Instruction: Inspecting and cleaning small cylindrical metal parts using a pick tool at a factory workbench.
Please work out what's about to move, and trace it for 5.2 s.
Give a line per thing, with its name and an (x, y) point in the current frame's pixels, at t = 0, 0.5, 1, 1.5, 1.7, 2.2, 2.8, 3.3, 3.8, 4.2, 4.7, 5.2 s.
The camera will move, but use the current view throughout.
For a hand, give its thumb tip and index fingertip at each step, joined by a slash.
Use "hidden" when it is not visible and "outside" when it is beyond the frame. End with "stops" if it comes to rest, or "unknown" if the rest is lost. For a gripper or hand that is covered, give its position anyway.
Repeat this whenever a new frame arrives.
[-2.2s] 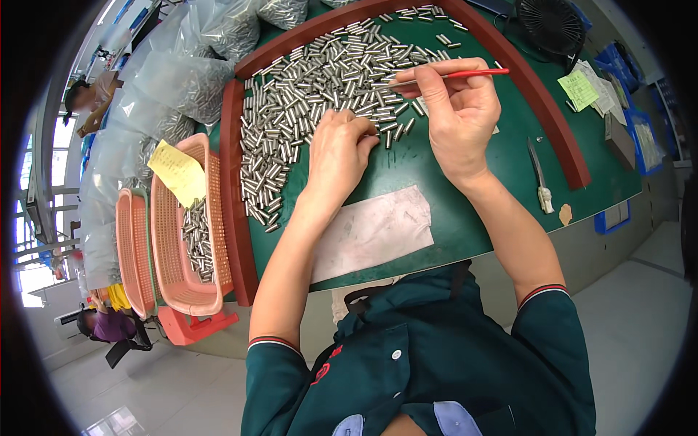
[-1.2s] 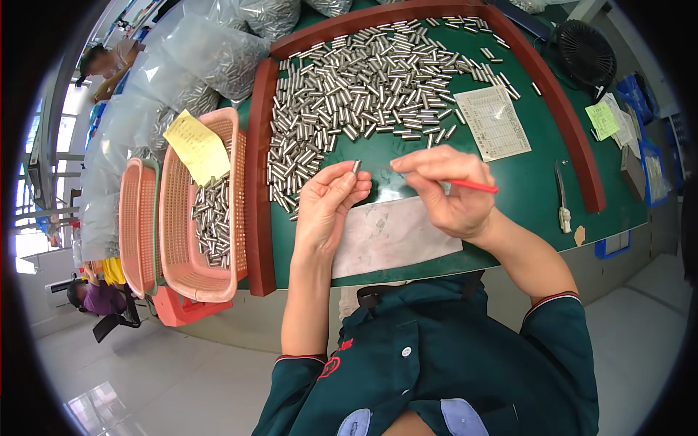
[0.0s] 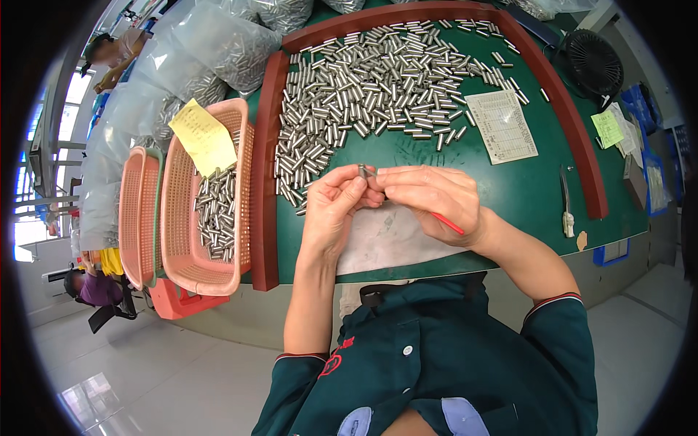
red-handled pick tool: (416, 204) (429, 222) (426, 238) (423, 231) (417, 224) (405, 214) (406, 212) (406, 211) (407, 208) (423, 194) (402, 166) (458, 150)
small steel cylinder: (362, 172) (324, 177) (321, 200) (289, 171) (292, 166) (307, 171) (309, 172) (310, 173) (311, 172) (305, 174) (305, 171) (368, 176)
left hand: (357, 179)/(366, 170) (322, 178)/(333, 175) (314, 207)/(327, 203) (282, 174)/(288, 171) (287, 171)/(290, 167) (298, 172)/(306, 172) (299, 173)/(311, 173) (300, 175)/(313, 173) (302, 173)/(316, 172) (298, 177)/(309, 174) (293, 174)/(305, 164) (365, 183)/(365, 170)
right hand: (393, 199)/(392, 190) (396, 220)/(405, 211) (394, 244)/(399, 228) (391, 238)/(398, 224) (390, 221)/(394, 215) (384, 213)/(383, 208) (381, 211)/(385, 206) (381, 210)/(386, 204) (380, 207)/(385, 200) (392, 192)/(396, 186) (390, 167)/(390, 168) (441, 145)/(442, 139)

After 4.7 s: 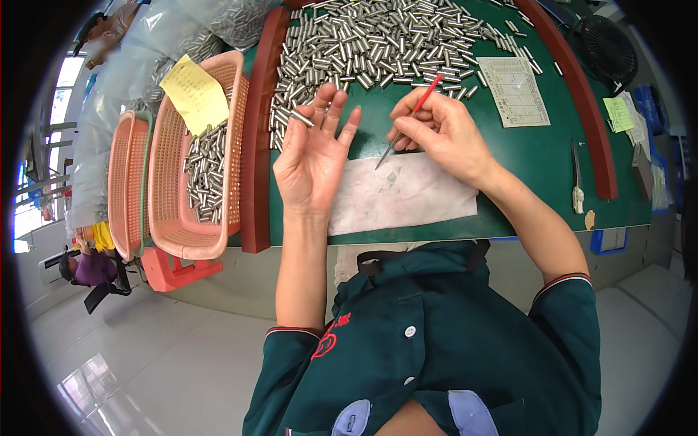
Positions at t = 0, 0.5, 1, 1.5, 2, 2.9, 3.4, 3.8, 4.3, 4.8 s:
red-handled pick tool: (409, 120) (475, 101) (453, 137) (442, 142) (418, 151) (433, 158) (424, 163) (411, 196) (454, 151) (430, 159)
small steel cylinder: (302, 119) (371, 129) (371, 132) (373, 135) (377, 132) (355, 120) (365, 128) (354, 122) (362, 127) (367, 130)
left hand: (289, 123)/(302, 111) (368, 136)/(368, 123) (374, 139)/(372, 125) (376, 141)/(371, 129) (371, 138)/(370, 129) (350, 127)/(347, 120) (358, 130)/(362, 127) (348, 125)/(349, 124) (351, 129)/(357, 124) (360, 133)/(362, 128)
right hand: (396, 120)/(396, 121) (457, 94)/(458, 88) (414, 132)/(429, 124) (406, 137)/(421, 132) (399, 147)/(403, 141) (400, 153)/(406, 143) (399, 151)/(402, 142) (390, 177)/(393, 169) (410, 145)/(425, 136) (396, 153)/(409, 143)

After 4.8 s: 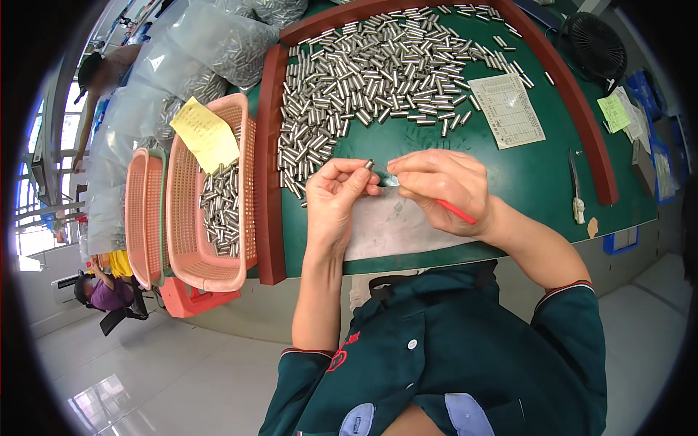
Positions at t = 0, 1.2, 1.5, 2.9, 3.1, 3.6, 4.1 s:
red-handled pick tool: (424, 193) (422, 190) (439, 198) (445, 187) (443, 174) (437, 176) (424, 188)
small steel cylinder: (368, 166) (366, 161) (354, 163) (325, 165) (346, 204) (333, 215) (320, 225)
left hand: (361, 169)/(364, 165) (358, 164)/(363, 162) (337, 159)/(356, 162) (326, 171)/(326, 159) (348, 206)/(341, 204) (352, 217)/(344, 220) (310, 229)/(318, 221)
right hand: (393, 190)/(403, 181) (399, 187)/(402, 179) (409, 192)/(411, 188) (404, 183)/(416, 175) (406, 171)/(418, 164) (400, 174)/(411, 167) (396, 192)/(404, 186)

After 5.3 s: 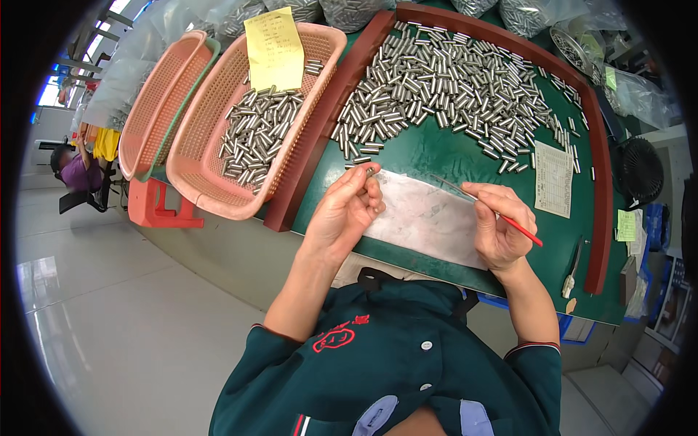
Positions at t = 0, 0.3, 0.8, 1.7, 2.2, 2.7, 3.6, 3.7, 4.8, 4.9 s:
red-handled pick tool: (487, 207) (486, 207) (487, 208) (488, 205) (490, 206) (491, 209) (479, 213) (478, 212) (516, 189) (515, 195)
small steel cylinder: (369, 172) (370, 174) (358, 193) (378, 201) (387, 209) (379, 215) hidden hidden hidden hidden
left hand: (356, 170)/(373, 166) (356, 170)/(371, 169) (347, 180)/(358, 191) (395, 207)/(396, 201) (407, 214)/(406, 213) (391, 216)/(393, 208) (435, 116)/(438, 113) (437, 119)/(438, 115) (432, 135)/(430, 131) (434, 146)/(433, 144)
right hand: (467, 198)/(480, 197) (466, 196)/(479, 195) (466, 195)/(478, 196) (466, 195)/(477, 193) (469, 194)/(478, 195) (466, 197)/(479, 198) (458, 200)/(475, 200) (456, 200)/(473, 200) (491, 174)/(507, 175) (491, 179)/(506, 179)

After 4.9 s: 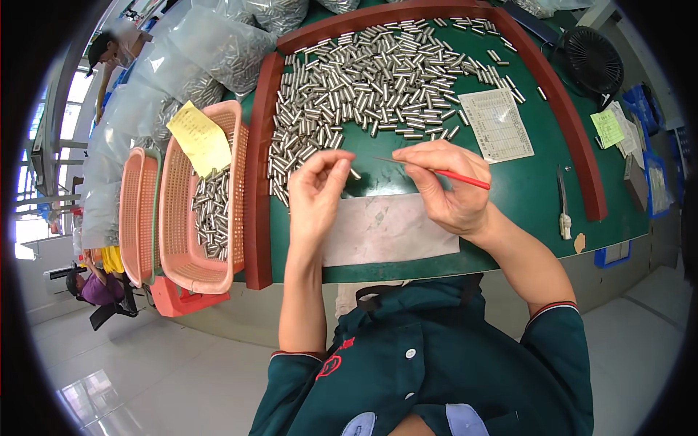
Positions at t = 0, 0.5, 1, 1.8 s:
red-handled pick tool: (431, 170) (413, 189) (403, 200) (412, 184)
left hand: (347, 160)/(348, 157) (351, 178)/(353, 173) (357, 182)/(358, 175) (349, 179)/(347, 173)
right hand: (399, 167)/(410, 160) (387, 190)/(398, 182) (379, 198)/(382, 186) (389, 181)/(394, 174)

